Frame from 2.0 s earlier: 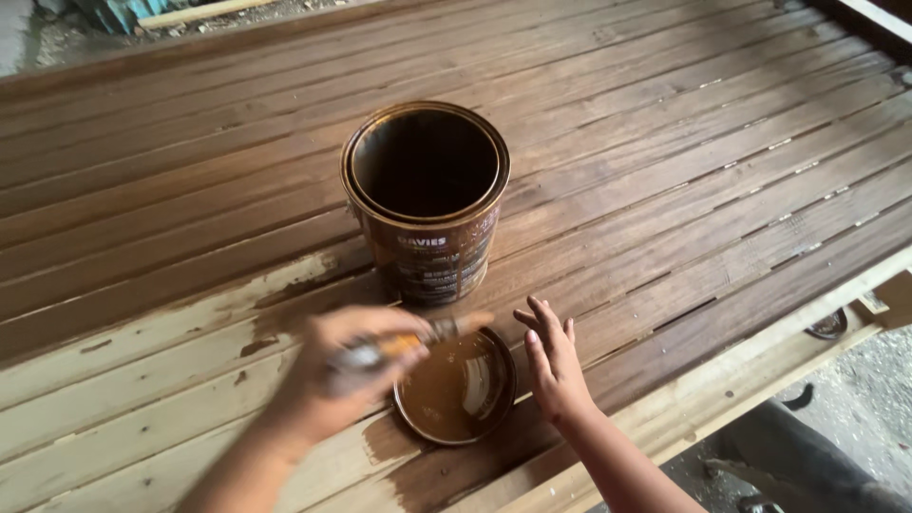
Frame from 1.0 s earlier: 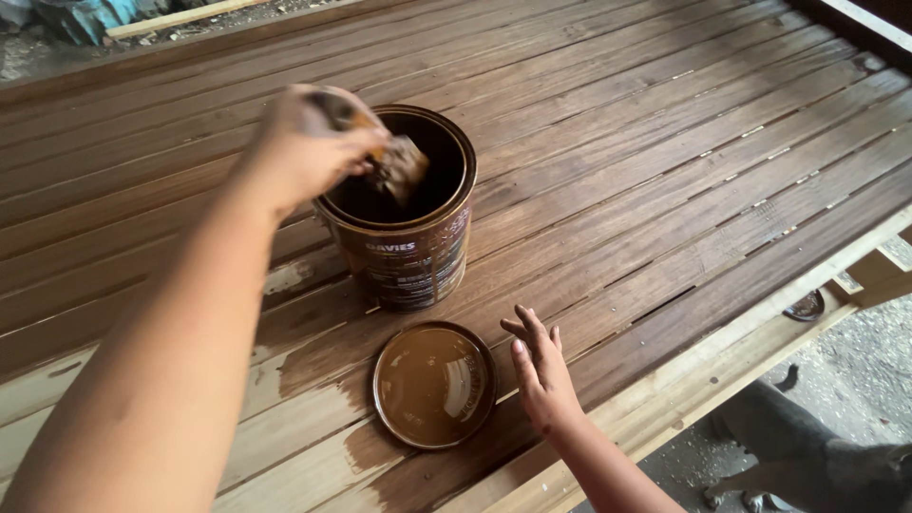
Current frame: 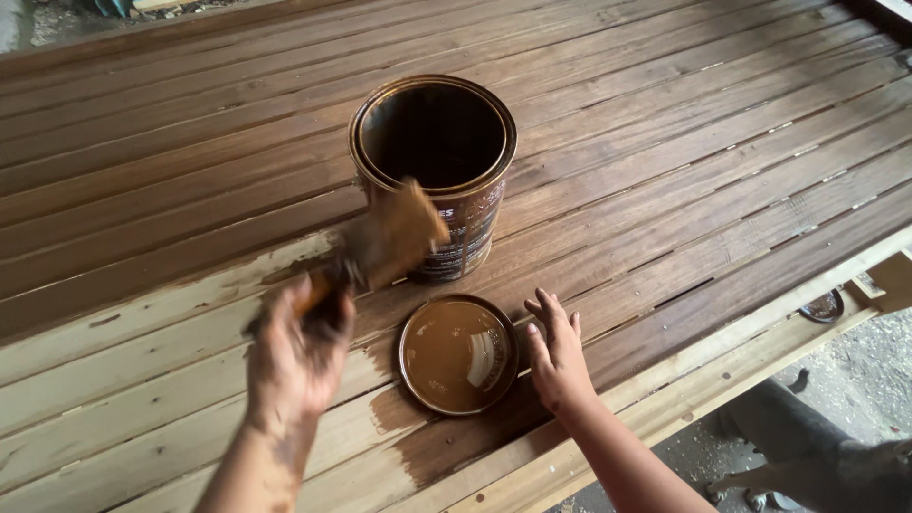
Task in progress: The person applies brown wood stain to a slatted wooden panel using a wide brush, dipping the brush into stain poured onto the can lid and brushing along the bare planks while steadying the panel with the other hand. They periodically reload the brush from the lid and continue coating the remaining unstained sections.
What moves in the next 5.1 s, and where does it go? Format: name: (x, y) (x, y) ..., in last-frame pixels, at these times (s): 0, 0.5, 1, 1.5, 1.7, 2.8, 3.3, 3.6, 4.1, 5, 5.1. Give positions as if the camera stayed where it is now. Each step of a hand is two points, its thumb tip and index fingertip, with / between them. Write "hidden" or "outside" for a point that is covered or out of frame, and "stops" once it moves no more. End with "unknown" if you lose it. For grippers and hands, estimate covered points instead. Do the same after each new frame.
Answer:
wide paintbrush with orange and grey handle: (353, 268) (411, 354) (426, 338) (439, 361) (438, 362) (308, 362) (83, 366) (131, 346) (170, 330) (255, 305) (170, 332)
left hand: (298, 287)/(319, 288) (383, 362)/(389, 354) (424, 350)/(425, 335) (423, 384)/(441, 360) (417, 395)/(440, 365) (296, 381)/(296, 368) (83, 361)/(67, 356) (165, 339)/(163, 323) (190, 332)/(171, 313) (251, 301)/(245, 317) (186, 319)/(187, 333)
right hand: (532, 328)/(542, 289) (531, 337)/(539, 289) (533, 338)/(538, 290) (532, 341)/(532, 292) (532, 341)/(532, 292) (499, 335)/(510, 284) (328, 347)/(348, 293) (324, 333)/(359, 283) (334, 331)/(357, 280) (346, 325)/(365, 276) (348, 326)/(365, 276)

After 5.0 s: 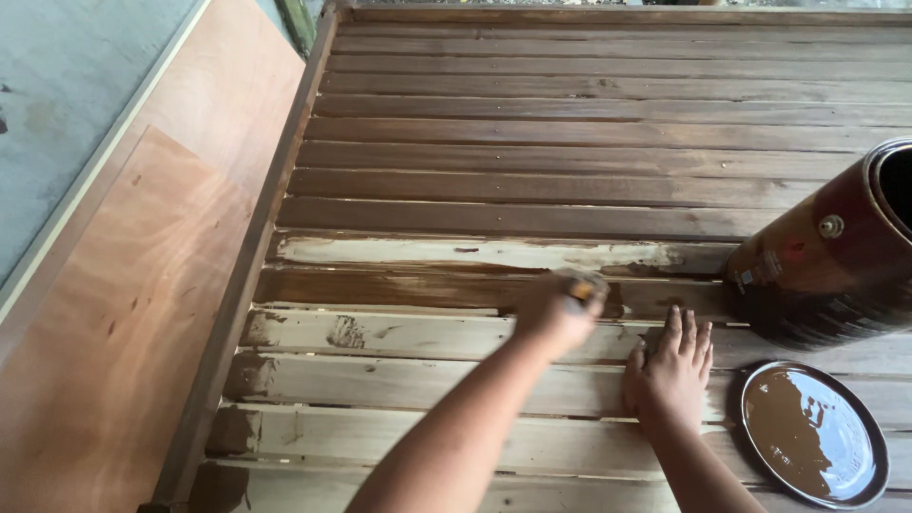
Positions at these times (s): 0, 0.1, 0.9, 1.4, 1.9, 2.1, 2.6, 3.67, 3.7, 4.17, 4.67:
wide paintbrush with orange and grey handle: (587, 292) (503, 284) (638, 315) (278, 271) (602, 270) (573, 275) (328, 287) (254, 293) (235, 293) (340, 306) (361, 296)
left hand: (586, 288)/(571, 299) (523, 279)/(513, 290) (623, 305)/(616, 305) (298, 272)/(317, 268) (607, 272)/(591, 265) (577, 283)/(559, 273) (337, 301)/(351, 291) (277, 304)/(272, 294) (263, 303)/(258, 289) (352, 308)/(354, 294) (391, 293)/(375, 283)
right hand: (640, 344)/(681, 305) (641, 345)/(680, 305) (624, 366)/(679, 339) (618, 367)/(674, 344) (615, 371)/(672, 347) (607, 369)/(674, 348) (589, 368)/(680, 344) (594, 366)/(705, 337) stops

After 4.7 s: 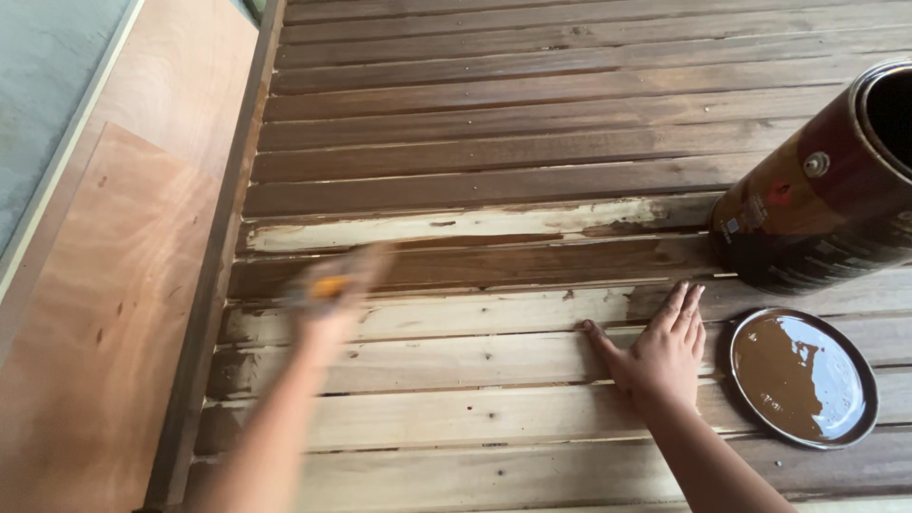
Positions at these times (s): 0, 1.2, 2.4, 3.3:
wide paintbrush with orange and grey handle: (342, 278) (333, 224) (424, 215) (582, 256)
left hand: (372, 272)/(355, 263) (360, 234)/(360, 223) (446, 222)/(439, 210) (599, 264)/(600, 249)
right hand: (586, 326)/(691, 283) (581, 328)/(685, 290) (579, 331)/(679, 294) (574, 333)/(675, 292)

